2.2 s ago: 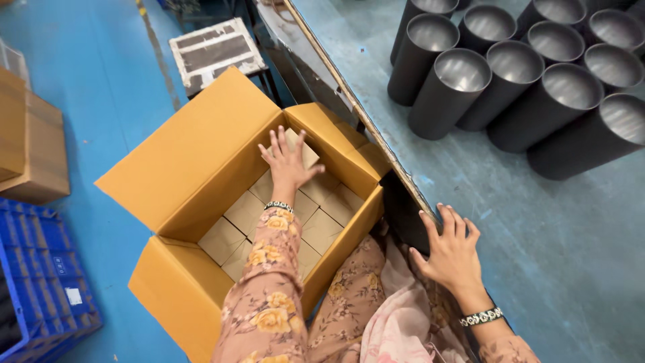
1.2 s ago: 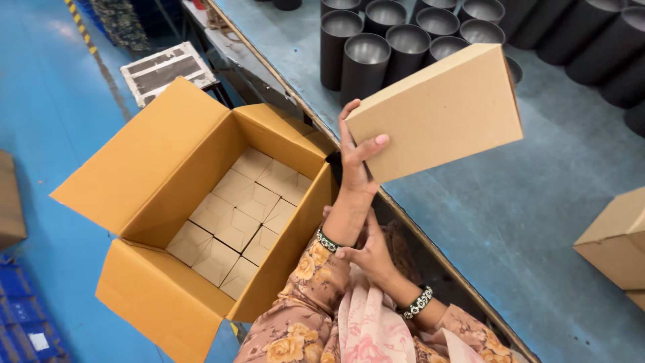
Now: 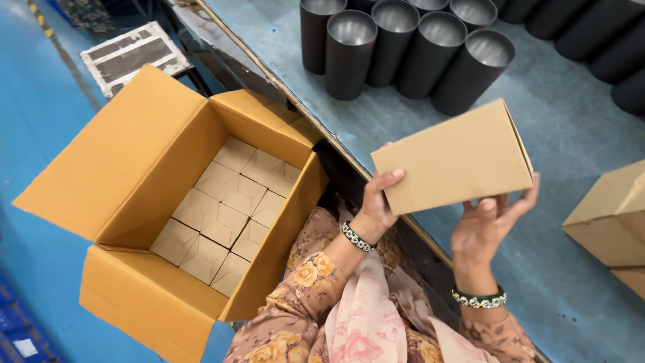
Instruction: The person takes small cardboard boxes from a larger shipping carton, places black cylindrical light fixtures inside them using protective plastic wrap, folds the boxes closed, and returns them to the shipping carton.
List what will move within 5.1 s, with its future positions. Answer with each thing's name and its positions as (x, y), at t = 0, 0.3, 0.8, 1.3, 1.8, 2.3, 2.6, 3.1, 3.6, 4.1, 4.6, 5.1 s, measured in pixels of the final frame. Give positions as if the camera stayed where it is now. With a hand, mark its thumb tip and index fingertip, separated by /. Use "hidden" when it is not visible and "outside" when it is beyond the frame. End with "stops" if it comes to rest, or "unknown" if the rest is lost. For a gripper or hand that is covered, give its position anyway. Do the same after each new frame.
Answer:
small cardboard box: (453, 158) (497, 177) (503, 183) (536, 187) (502, 186) (492, 190) (498, 204) (499, 203) (498, 204) (476, 212) (488, 205) (479, 212)
clear plastic bag: hidden hidden hidden hidden hidden hidden hidden hidden (520, 192) (520, 192) (520, 192) (504, 189)
left hand: (401, 173)/(399, 143) (445, 188)/(432, 154) (447, 167)/(445, 148) (535, 219)/(573, 161) (535, 110)/(542, 85) (445, 156)/(454, 144) (505, 178)/(520, 162) (489, 212)/(513, 180) (452, 164)/(469, 145) (429, 193)/(439, 178) (438, 171)/(445, 154) (473, 207)/(459, 194)
right hand: (487, 198)/(529, 176) (513, 196)/(575, 180) (470, 213)/(546, 209) (472, 213)/(538, 223) (464, 215)/(552, 216) (465, 218)/(558, 212) (461, 246)/(540, 238) (488, 246)/(504, 205) (498, 249)/(537, 213) (445, 252)/(514, 223) (543, 243)/(562, 213) (509, 213)/(497, 207)

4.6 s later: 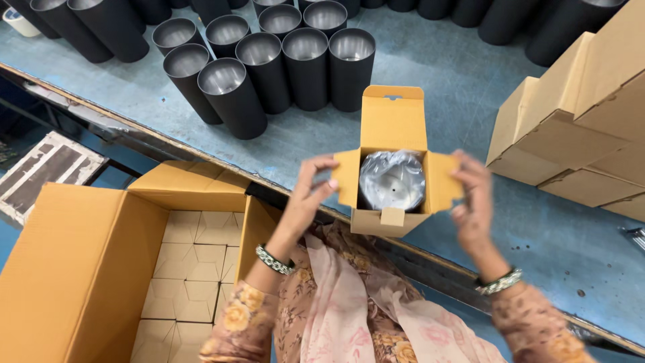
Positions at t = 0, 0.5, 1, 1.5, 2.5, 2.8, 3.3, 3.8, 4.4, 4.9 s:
small cardboard box: (391, 192) (390, 198) (394, 197) (397, 199) (390, 192) (376, 182) (430, 175) (433, 181) (455, 188) (401, 185)
black cylindrical light fixture: (392, 183) (392, 183) (392, 183) (409, 187) (405, 185) (380, 188) (394, 169) (285, 103) stops
clear plastic bag: (392, 175) (395, 173) (406, 176) (421, 181) (424, 167) (424, 167) (424, 167) (424, 167) (424, 167) (421, 174)
left hand: (337, 181)/(339, 162) (382, 197)/(369, 189) (378, 197)/(373, 185) (403, 194)/(402, 186) (407, 194)/(398, 179) (391, 211)/(388, 192) (379, 203)/(375, 197) (275, 157)/(270, 160) (292, 115)/(293, 104) (393, 205)/(416, 148)
right hand: (445, 205)/(451, 172) (413, 189)/(404, 187) (434, 195)/(430, 183) (440, 197)/(442, 183) (395, 229)/(412, 169) (390, 230)/(404, 157) (410, 224)/(441, 168) (430, 215)/(452, 182) (445, 223)/(458, 201) (396, 224)/(405, 190)

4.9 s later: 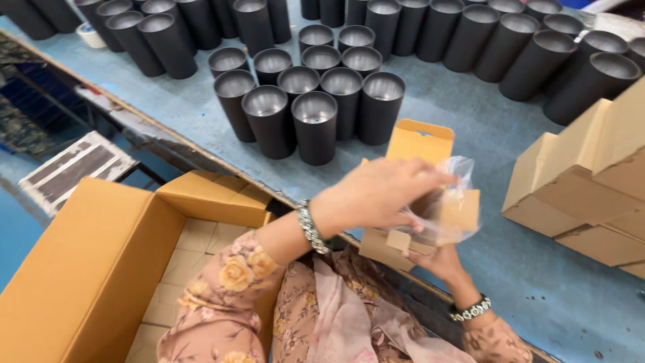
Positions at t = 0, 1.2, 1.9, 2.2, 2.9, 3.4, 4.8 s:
small cardboard box: (415, 217) (387, 216) (390, 199) (379, 204) (375, 204) (373, 199) (377, 214)
left hand: (413, 229)/(439, 178) (380, 192)/(382, 168) (403, 223)/(393, 191) (387, 225)/(395, 208) (382, 236)/(390, 222) (380, 222)/(385, 217) (312, 210)/(326, 201)
right hand: (407, 255)/(419, 222) (391, 248)/(409, 210) (393, 247)/(399, 218) (401, 243)/(408, 236) (398, 244)/(406, 238) (386, 240)/(395, 221) (388, 235)/(344, 177)

